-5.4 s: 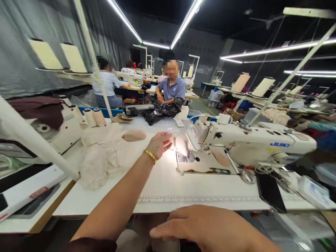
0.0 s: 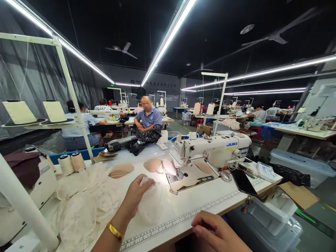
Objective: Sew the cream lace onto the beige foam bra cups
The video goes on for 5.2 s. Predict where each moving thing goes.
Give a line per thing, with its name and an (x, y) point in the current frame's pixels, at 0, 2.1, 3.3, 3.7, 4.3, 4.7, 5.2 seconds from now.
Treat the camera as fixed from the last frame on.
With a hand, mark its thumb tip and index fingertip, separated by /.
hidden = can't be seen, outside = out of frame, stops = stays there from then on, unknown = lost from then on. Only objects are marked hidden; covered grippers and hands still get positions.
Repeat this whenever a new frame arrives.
cream lace piece: (156, 204) (160, 185) (160, 185) (160, 185) (160, 185) (166, 204) (165, 201)
left hand: (156, 177)/(150, 183) (141, 166)/(140, 166) (146, 166)/(147, 167) (146, 166)/(145, 167) (151, 165)/(148, 170) (170, 197)/(170, 188) (144, 168)/(142, 164)

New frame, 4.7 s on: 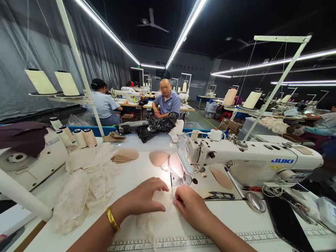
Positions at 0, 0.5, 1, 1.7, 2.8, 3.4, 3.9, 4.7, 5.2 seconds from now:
cream lace piece: (156, 217) (157, 210) (156, 209) (169, 214) (171, 203) (183, 190) stops
beige foam bra cup: hidden hidden (140, 157) (168, 196) (172, 191) (182, 188) (182, 187) (182, 183) (182, 181)
left hand: (164, 207)/(167, 193) (144, 159)/(144, 154) (143, 151)/(139, 147) (165, 189)/(159, 186) (163, 189)/(166, 195) (177, 189)/(177, 194) (179, 190)/(183, 193) (180, 181)/(183, 185) (180, 180)/(181, 183)
right hand: (178, 200)/(179, 202) (175, 191)/(174, 191) (177, 188)/(175, 186) (176, 193)/(177, 183) (183, 190)/(184, 197) (195, 192)/(187, 196) (194, 191)/(186, 192) (193, 185)/(186, 185) (193, 185)/(186, 185)

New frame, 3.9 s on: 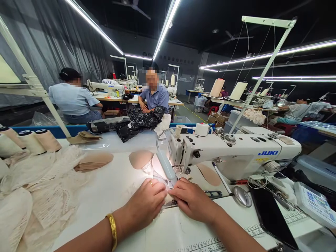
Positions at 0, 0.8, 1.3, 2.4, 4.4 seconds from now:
cream lace piece: (167, 198) (167, 196) (167, 196) (143, 222) (166, 189)
beige foam bra cup: (166, 193) (166, 187) (166, 184) (141, 233) (168, 194)
left hand: (162, 197)/(166, 199) (164, 186)/(167, 190) (163, 184)/(165, 188) (128, 203)/(138, 203) unknown
right hand: (179, 196)/(170, 198) (178, 188)/(170, 189) (179, 188)/(171, 188) (151, 243)/(160, 203) (167, 193)/(170, 194)

